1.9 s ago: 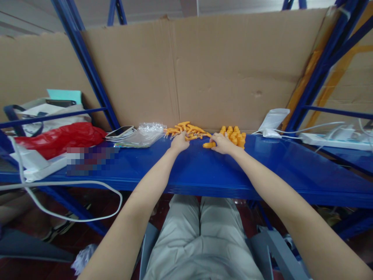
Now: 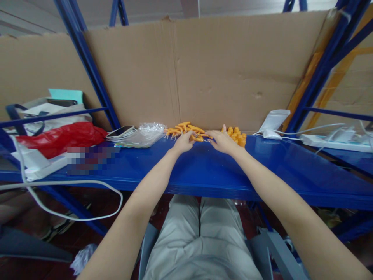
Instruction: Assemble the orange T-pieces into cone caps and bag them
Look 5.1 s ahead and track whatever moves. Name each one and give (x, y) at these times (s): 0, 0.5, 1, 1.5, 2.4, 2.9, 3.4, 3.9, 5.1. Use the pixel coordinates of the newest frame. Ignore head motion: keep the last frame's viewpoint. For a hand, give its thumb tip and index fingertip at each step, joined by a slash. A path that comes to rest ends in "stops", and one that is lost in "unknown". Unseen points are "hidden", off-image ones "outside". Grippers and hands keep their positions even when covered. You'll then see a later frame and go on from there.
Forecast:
orange T-piece with metal screw: hidden hidden hidden hidden hidden hidden (187, 136) (195, 144) (194, 145)
left hand: (192, 142)/(196, 137) (192, 140)/(197, 127) (194, 136)/(197, 126) (204, 142)/(204, 145) (200, 138)/(198, 139) (187, 140)/(187, 141) (187, 140)/(186, 140) (186, 140)/(188, 143) (189, 145)/(189, 145)
right hand: (209, 139)/(201, 134) (200, 147)/(193, 146) (200, 146)/(193, 138) (206, 145)/(196, 132) (207, 145)/(197, 135) (206, 147)/(197, 141) (206, 148)/(199, 145) (207, 153)/(201, 150) (206, 153)/(201, 151)

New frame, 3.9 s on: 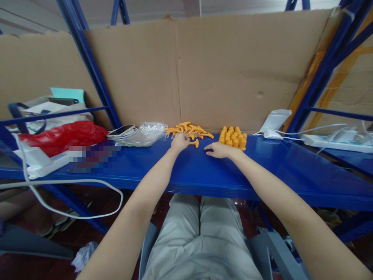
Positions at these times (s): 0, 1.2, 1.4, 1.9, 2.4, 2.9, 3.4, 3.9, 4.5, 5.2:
orange T-piece with metal screw: (195, 143) (194, 145) (194, 144) (189, 127) (189, 124) (189, 122) (190, 123) (185, 125) stops
left hand: (187, 139)/(188, 142) (189, 145)/(190, 145) (189, 145)/(189, 145) (187, 135)/(187, 132) (194, 131)/(194, 130) (194, 130)/(194, 128) (196, 131)/(195, 130) (195, 131)/(196, 134) (198, 142)/(199, 132) (196, 137)/(196, 133)
right hand: (207, 153)/(202, 150) (207, 153)/(201, 150) (207, 153)/(201, 150) (206, 151)/(200, 147) (202, 142)/(197, 137) (198, 141)/(196, 144) (198, 145)/(196, 146) (205, 141)/(204, 145) (209, 132)/(210, 139) (209, 130)/(213, 135)

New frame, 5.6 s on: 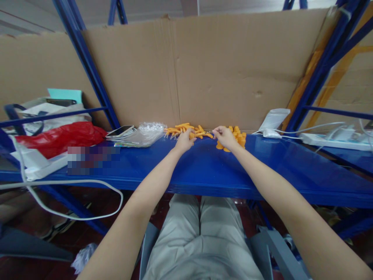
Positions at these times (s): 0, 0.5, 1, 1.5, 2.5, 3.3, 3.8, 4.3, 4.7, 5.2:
orange cone cap: (220, 145) (219, 144) (218, 145) (216, 144) (216, 140) (212, 140) stops
right hand: (213, 131)/(213, 134) (216, 143)/(214, 143) (216, 146)/(212, 139) (213, 146)/(210, 135) (219, 142)/(208, 131) (218, 142)/(206, 133) (212, 141)/(204, 134) (210, 142)/(204, 134) (207, 138)/(207, 131) (212, 141)/(211, 133)

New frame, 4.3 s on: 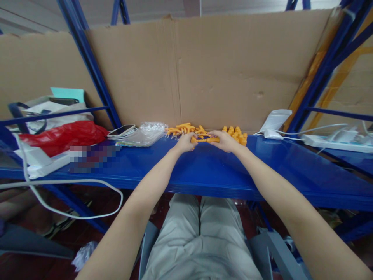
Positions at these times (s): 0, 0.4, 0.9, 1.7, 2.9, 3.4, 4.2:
right hand: (211, 142)/(205, 135) (208, 138)/(208, 131) (212, 142)/(212, 133) (213, 140)/(215, 137) (212, 130)/(212, 142) (207, 138)/(211, 140) (208, 138)/(209, 136)

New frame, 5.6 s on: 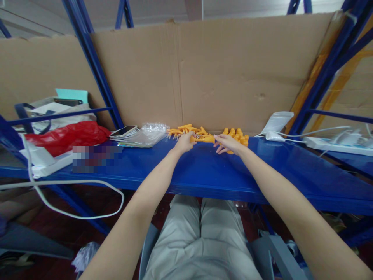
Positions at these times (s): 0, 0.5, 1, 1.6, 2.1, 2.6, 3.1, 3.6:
orange cone cap: (209, 140) (208, 143) (209, 143) (208, 140) (219, 125) (286, 134) (288, 141) (271, 136)
orange T-piece with metal screw: (195, 140) (194, 141) (195, 140) (195, 138) (205, 119) (283, 123) (282, 136) (263, 132)
left hand: (194, 143)/(196, 138) (193, 143)/(195, 139) (193, 142)/(196, 138) (194, 142)/(196, 132) (190, 140)/(188, 128) (192, 141)/(190, 131) (192, 141)/(191, 133) (192, 142)/(194, 141)
right hand: (212, 135)/(211, 139) (215, 134)/(214, 136) (211, 140)/(208, 136) (209, 144)/(205, 138) (218, 129)/(218, 124) (279, 133)/(285, 129) (283, 143)/(288, 139) (274, 132)/(277, 129)

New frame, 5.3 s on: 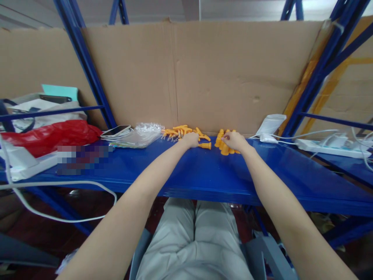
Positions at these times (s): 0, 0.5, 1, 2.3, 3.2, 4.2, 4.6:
orange T-piece with metal screw: (198, 145) (200, 144) (193, 144) (191, 144) stops
orange cone cap: (225, 149) (222, 149) (220, 149) (212, 149) hidden hidden hidden
left hand: (196, 143)/(198, 142) (202, 140)/(207, 135) (195, 139)/(193, 138) (191, 148)/(192, 145) (191, 149)/(192, 145) (192, 147)/(192, 142) (192, 147)/(193, 141)

